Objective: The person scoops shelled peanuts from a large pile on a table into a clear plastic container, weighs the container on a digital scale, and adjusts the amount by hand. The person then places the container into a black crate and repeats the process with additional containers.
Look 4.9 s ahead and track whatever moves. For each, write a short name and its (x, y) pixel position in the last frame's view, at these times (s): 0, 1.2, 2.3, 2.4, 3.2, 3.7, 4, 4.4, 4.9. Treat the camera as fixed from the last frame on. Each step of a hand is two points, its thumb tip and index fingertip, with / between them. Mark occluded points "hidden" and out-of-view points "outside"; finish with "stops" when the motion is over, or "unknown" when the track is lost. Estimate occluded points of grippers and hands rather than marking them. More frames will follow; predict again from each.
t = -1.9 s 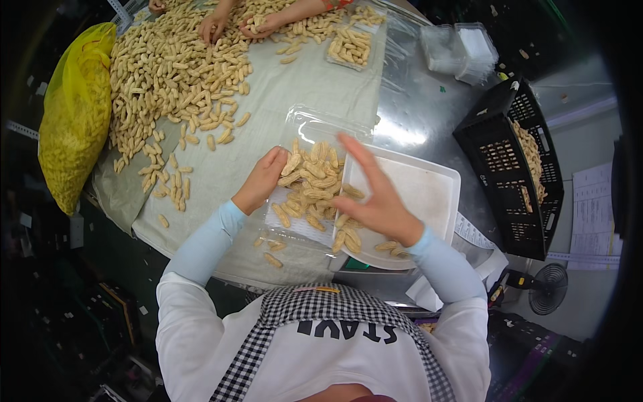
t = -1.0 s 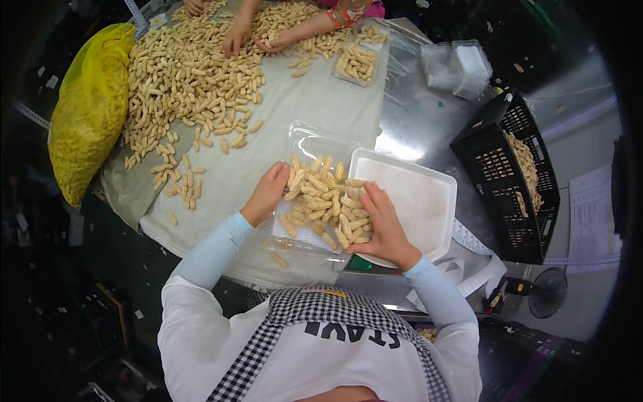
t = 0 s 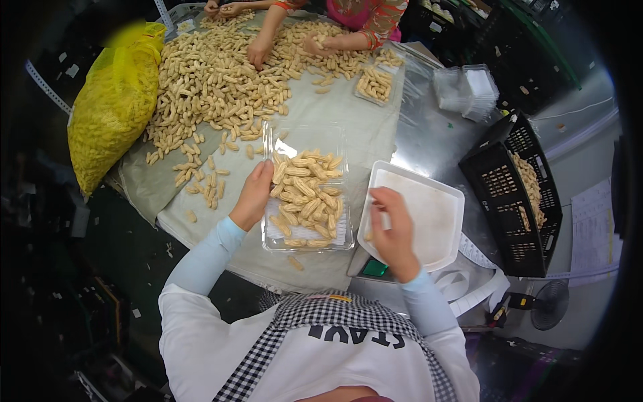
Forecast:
clear plastic clamshell container of peanuts: (306, 194) (424, 198) (423, 207) (419, 205) (412, 216) (417, 214) (419, 216) (417, 217) (418, 209)
single peanut in shell: hidden hidden hidden hidden (417, 178) (436, 166) (432, 168) (427, 191) hidden
left hand: (273, 164)/(285, 169) (410, 162)/(409, 173) (416, 169)/(414, 163) (414, 168)/(411, 161) (409, 193)/(413, 178) (427, 173)/(436, 168) (430, 169)/(429, 165) (427, 195)/(427, 188) (399, 207)/(411, 191)
right hand: (360, 220)/(364, 198) (464, 193)/(453, 187) (462, 194)/(457, 187) (454, 194)/(454, 187) (422, 225)/(438, 210) (420, 235)/(427, 227) (414, 245)/(420, 234) (423, 233)/(430, 215) (466, 240)/(467, 230)

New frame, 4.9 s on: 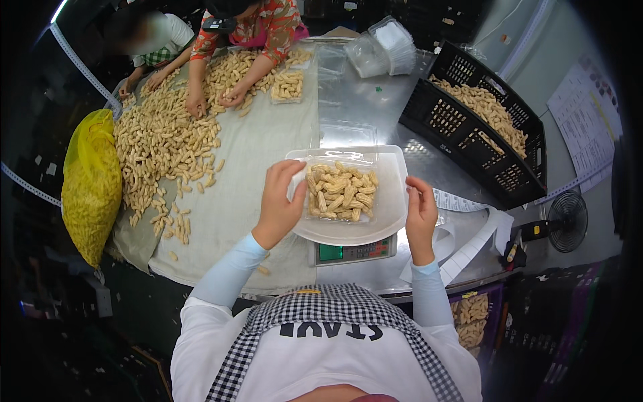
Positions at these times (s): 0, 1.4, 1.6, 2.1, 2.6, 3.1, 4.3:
left hand: (308, 185)/(310, 166) (224, 211)/(230, 203) (225, 218)/(230, 210) (228, 242)/(227, 234) (197, 217)/(199, 211) (180, 193)/(182, 190) (188, 177)/(189, 172)
right hand: (411, 191)/(408, 180) (419, 227)/(417, 220) (411, 229)/(409, 222) (314, 261)/(308, 256) (219, 219)/(216, 217) (195, 153)/(194, 150) (192, 173)/(191, 172)

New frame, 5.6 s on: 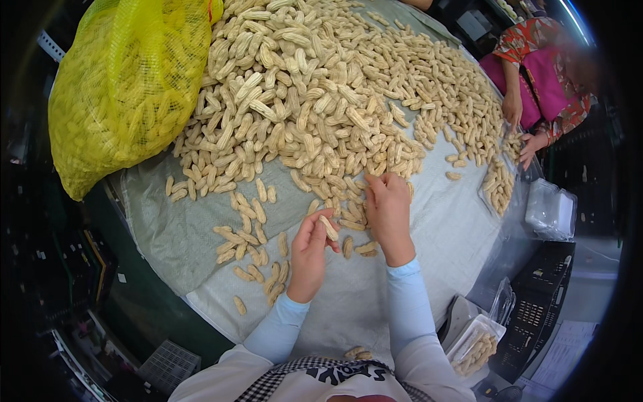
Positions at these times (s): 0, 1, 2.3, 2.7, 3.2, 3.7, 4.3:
handful of peanuts in shell: (329, 228) (332, 228) (323, 227) (327, 234) (346, 237) (351, 234) (345, 233)
left hand: (319, 221)/(332, 212) (320, 222)/(332, 206) (329, 227)/(334, 213) (340, 230)/(343, 222) (350, 237)/(352, 222) (355, 240)/(352, 218) (342, 233)/(348, 215)
right hand: (369, 191)/(370, 181) (378, 207)/(365, 192) (391, 222)/(396, 215) (378, 232)/(384, 223) (362, 246)/(365, 230) (369, 241)/(376, 223) (394, 194)/(395, 184)

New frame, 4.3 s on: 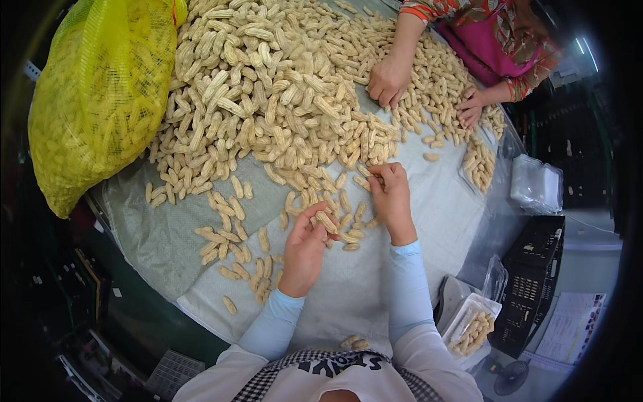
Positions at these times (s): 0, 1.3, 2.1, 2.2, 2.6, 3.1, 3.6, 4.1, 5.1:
handful of peanuts in shell: (325, 223) (322, 234) (311, 232) (313, 230) (294, 225) (275, 229) (265, 230) (270, 228) (263, 227)
left hand: (321, 224)/(326, 205) (320, 223)/(324, 222) (327, 224)/(329, 217) (326, 223)/(326, 216) (285, 216)/(294, 206) (260, 217)/(267, 208) (259, 216)/(259, 214) (274, 214)/(272, 208) (251, 221)/(252, 199)
right hand: (371, 180)/(372, 170) (377, 181)/(384, 170) (359, 214)/(357, 213) (343, 224)/(344, 219) (311, 170)/(318, 156) (305, 194)/(305, 184) (284, 164)/(292, 149) (291, 177)/(297, 168) (299, 197)/(298, 181)

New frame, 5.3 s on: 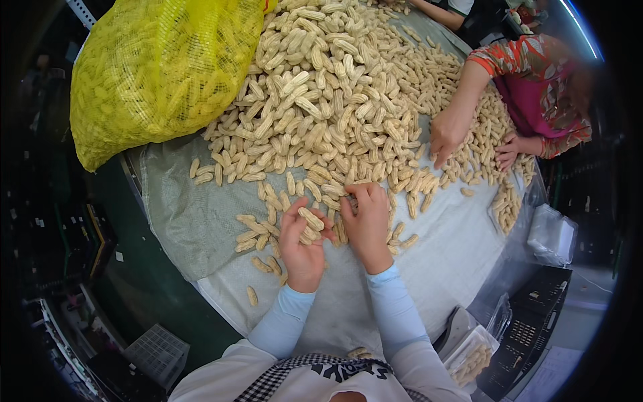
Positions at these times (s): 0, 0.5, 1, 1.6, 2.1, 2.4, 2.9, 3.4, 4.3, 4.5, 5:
handful of peanuts in shell: (310, 226) (314, 227) (320, 225) (309, 227) (312, 230) (316, 231) (336, 232) (335, 231) (340, 232) (340, 234) (322, 225)
left hand: (300, 218)/(303, 198) (316, 212)/(313, 210) (327, 211)/(329, 206) (314, 212)/(313, 204) (315, 213)/(315, 210) (325, 216)/(323, 212) (353, 226)/(350, 215) (351, 225)/(344, 218) (331, 217)/(344, 213) (329, 218)/(350, 210) (307, 208)/(326, 200)
right hand: (345, 200)/(350, 189) (348, 202)/(353, 200) (355, 219)/(357, 211) (362, 222)/(358, 208) (369, 222)/(370, 210) (366, 213)/(373, 204) (362, 227)/(372, 221) (356, 230)/(363, 220) (376, 210)/(378, 202) (373, 195)/(375, 181) (351, 230)/(347, 210)

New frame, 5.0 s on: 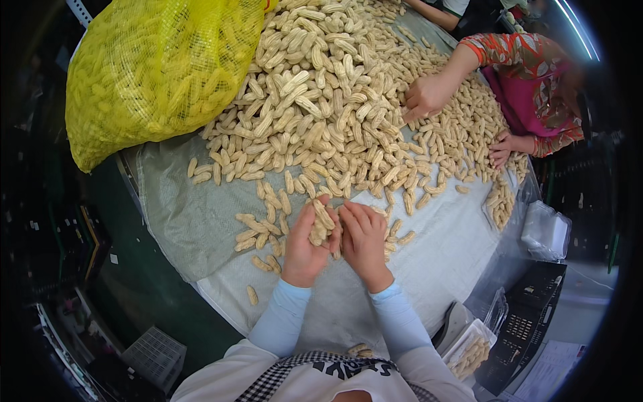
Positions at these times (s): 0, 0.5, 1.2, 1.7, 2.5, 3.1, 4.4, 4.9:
handful of peanuts in shell: (320, 223) (305, 222) (310, 224) (332, 230) (324, 231) (370, 258) (476, 355) (484, 349)
left hand: (306, 206)/(324, 198) (287, 206)/(304, 196) (296, 209)/(309, 198) (329, 213)/(334, 202) (312, 215)/(325, 204) (375, 244)/(380, 237) (479, 359)/(485, 348) (490, 350)/(495, 341)
right hand: (349, 228)/(345, 208) (339, 193)/(347, 183) (348, 196)/(352, 192) (351, 214)/(352, 213) (366, 196)/(358, 195) (384, 257)/(388, 247) (403, 390)/(405, 388) (419, 387)/(421, 385)

